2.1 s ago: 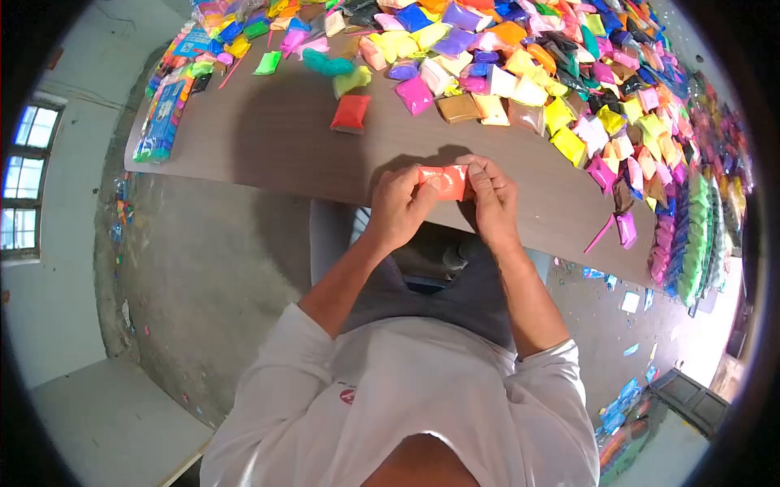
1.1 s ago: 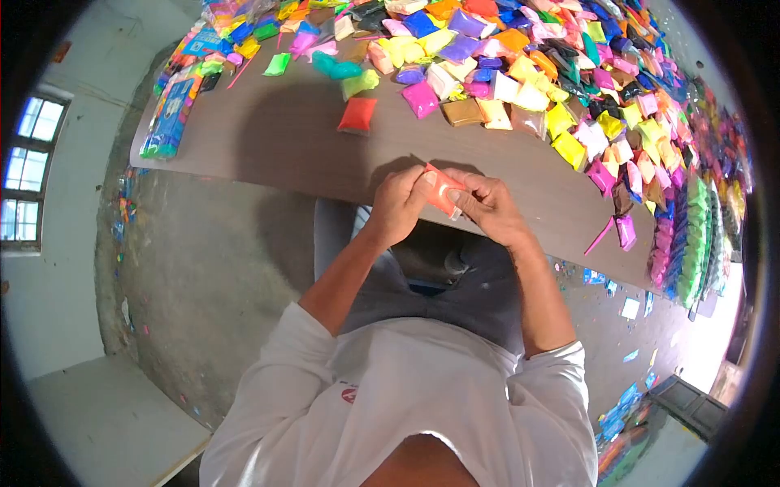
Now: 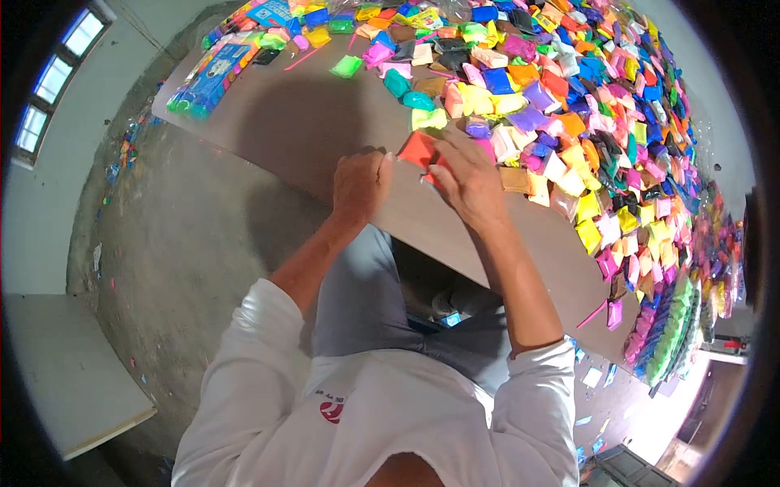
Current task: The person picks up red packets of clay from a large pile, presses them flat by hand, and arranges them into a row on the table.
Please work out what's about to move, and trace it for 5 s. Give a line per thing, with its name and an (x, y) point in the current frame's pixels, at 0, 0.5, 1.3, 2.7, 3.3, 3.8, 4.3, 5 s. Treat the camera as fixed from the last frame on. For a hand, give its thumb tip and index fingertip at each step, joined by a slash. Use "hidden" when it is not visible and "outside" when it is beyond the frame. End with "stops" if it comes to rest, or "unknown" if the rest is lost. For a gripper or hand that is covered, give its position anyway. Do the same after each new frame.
red clay packet: (418, 149) (398, 166) (395, 153) stops
red clay packet: (555, 84) (555, 84) (555, 84) (547, 159) (508, 240) (499, 249) (507, 249) (502, 226)
left hand: (389, 159)/(378, 172) (386, 156)/(376, 173) (390, 158)/(380, 173) (418, 189)/(414, 206) (511, 245)/(499, 245) (507, 254)/(495, 250) (507, 249)/(495, 245) (501, 239)/(485, 243)
right hand: (438, 171)/(443, 134) (406, 183)/(404, 152) (405, 180)/(406, 150) (556, 171)/(549, 161) (524, 241)/(514, 232) (515, 247)/(501, 242) (511, 258)/(508, 246) (515, 231)/(513, 218)

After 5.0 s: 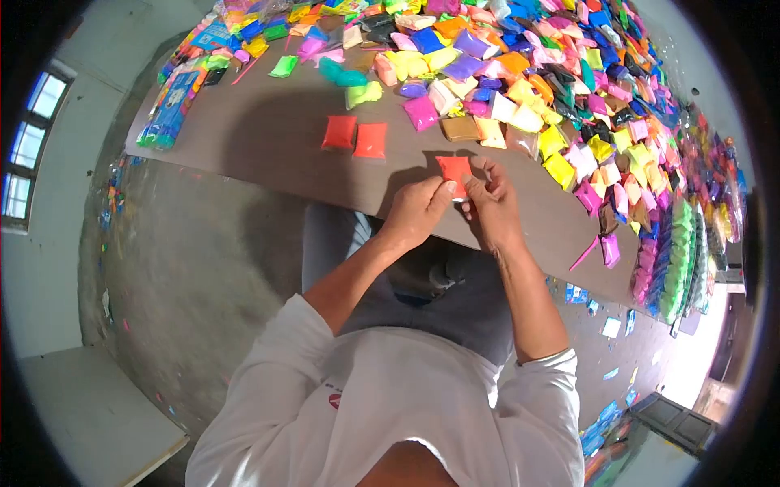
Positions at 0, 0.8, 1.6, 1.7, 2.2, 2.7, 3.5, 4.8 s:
red clay packet: (455, 175) hidden (394, 139) stops
red clay packet: hidden hidden (601, 6) (601, 6) (601, 6) (601, 6) (589, 20) (474, 190)
left hand: (451, 186)/(439, 196) (414, 198)/(403, 206) (423, 179)/(411, 188) (432, 172)/(413, 179) (440, 176)/(423, 182) (439, 176)/(424, 185) (445, 175)/(429, 182) (473, 196)/(456, 197)
right hand: (465, 175)/(463, 164) (378, 168)/(365, 138) (478, 112)/(480, 104) (519, 112)/(518, 107) (594, 73)/(595, 74) (598, 1)/outside (597, 26)/(592, 12) (483, 185)/(474, 169)

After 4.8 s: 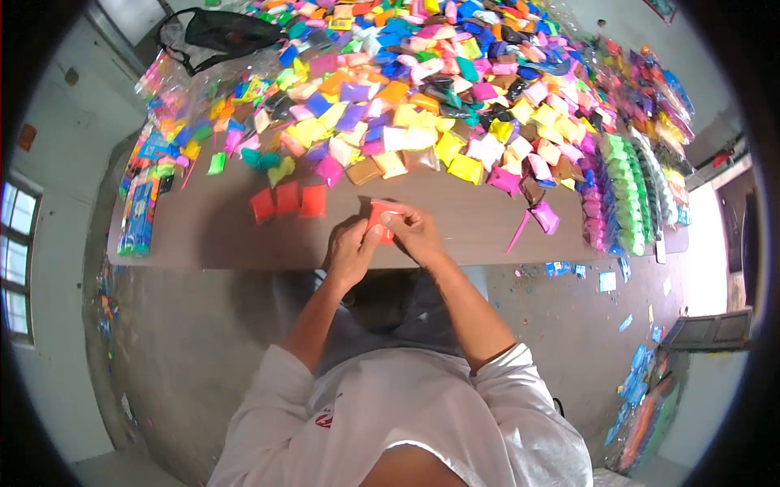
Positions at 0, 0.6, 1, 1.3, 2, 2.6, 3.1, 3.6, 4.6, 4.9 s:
red clay packet: (262, 205) (262, 205) (262, 205) (262, 205) (262, 205) (262, 205) (245, 207) (228, 205) stops
red clay packet: (288, 198) (288, 198) (288, 198) (288, 198) (288, 198) (288, 198) (263, 204) (244, 205) stops
red clay packet: (313, 201) (313, 201) (313, 201) (313, 201) (313, 201) (313, 201) (288, 209) (267, 217) (260, 203) (263, 200)
red clay packet: (384, 220) (382, 222) (383, 224) (384, 231) (341, 198) (327, 208) (304, 216) (285, 223) hidden hidden
left hand: (380, 226)/(372, 231) (371, 226)/(369, 236) (373, 230)/(366, 240) (373, 234)/(366, 241) (288, 232)/(287, 239) (268, 228)/(264, 234) stops
right hand: (385, 214)/(375, 204) (397, 208)/(380, 205) (389, 215)/(381, 210) (384, 215)/(376, 220) (344, 200)/(344, 189) (317, 219)/(312, 200) (272, 218)/(266, 201) (248, 203)/(246, 194) (271, 218)/(256, 205) (270, 217)/(257, 201)

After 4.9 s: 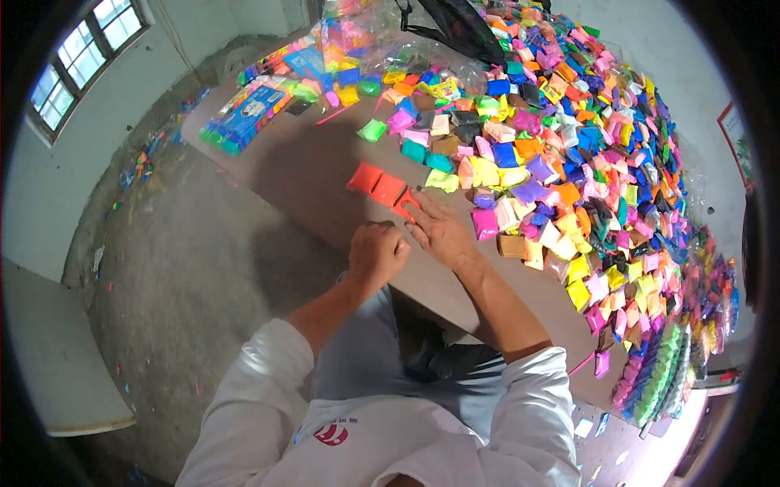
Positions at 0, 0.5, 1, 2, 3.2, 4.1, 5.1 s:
red clay packet: (412, 80) (412, 80) (412, 80) (418, 76) (483, 359) (477, 352) (486, 352)
left hand: (399, 238)/(393, 243) (402, 240)/(395, 242) (404, 249)/(396, 249) (405, 244)/(396, 246) (476, 357)/(476, 362) (471, 344)/(475, 353) (459, 331)/(467, 361)
right hand: (412, 228)/(409, 204) (416, 96)/(407, 92) (421, 72)/(420, 68) (426, 77)/(422, 76) (502, 359)/(492, 346) (496, 357)/(487, 345) (493, 360)/(497, 349)

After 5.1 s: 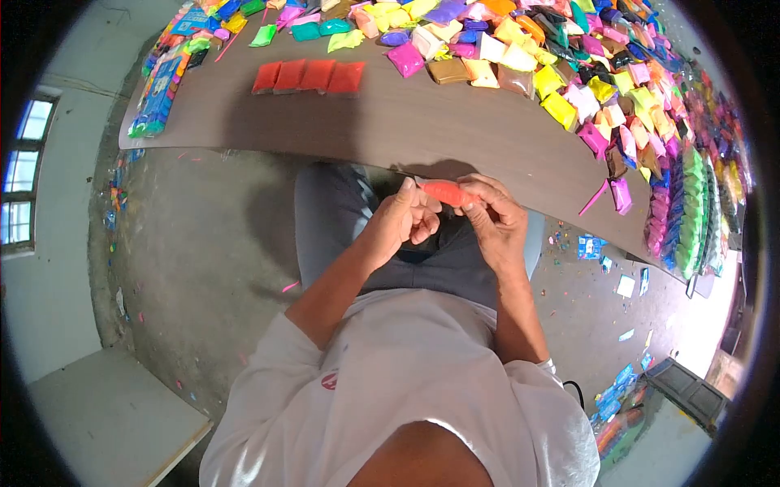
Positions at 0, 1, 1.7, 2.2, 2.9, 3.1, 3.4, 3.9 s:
red clay packet: (448, 192) (449, 193) (441, 207) (400, 102) (371, 79) stops
left hand: (404, 176)/(434, 212) (405, 181)/(424, 200) (421, 191)/(431, 212) (370, 142)/(375, 165) (352, 116)/(342, 124) stops
right hand: (463, 201)/(461, 186) (466, 197)/(451, 184) (442, 199)/(433, 205) (400, 78)/(403, 75) (364, 91)/(371, 69) (363, 89)/(369, 68) (360, 88)/(368, 64) (373, 68)/(378, 51)

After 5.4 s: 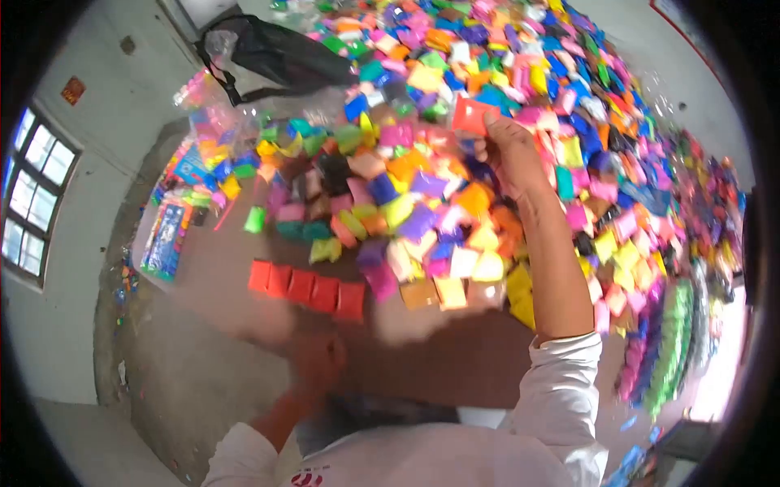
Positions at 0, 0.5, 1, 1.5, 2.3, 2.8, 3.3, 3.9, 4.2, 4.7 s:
red clay packet: (473, 117) (414, 382) (421, 396) (427, 396) (424, 395) (421, 399) (414, 392) (399, 363) (380, 327) (370, 324)
left hand: (342, 344)/(336, 352) (403, 380)/(413, 385) (406, 385)/(415, 396) (420, 396)/(425, 389) (419, 403)/(423, 397) (418, 406)/(420, 404) (410, 399)/(414, 397) (389, 385)/(386, 392) (335, 347)/(332, 357) (346, 345)/(338, 353)
right hand: (489, 111)/(484, 130) (423, 388)/(415, 382) (432, 396)/(420, 390) (431, 402)/(425, 393) (431, 399)/(422, 393) (432, 399)/(422, 393) (424, 376)/(416, 372) (410, 355)/(406, 350) (388, 317)/(392, 310) (375, 320)/(381, 313)

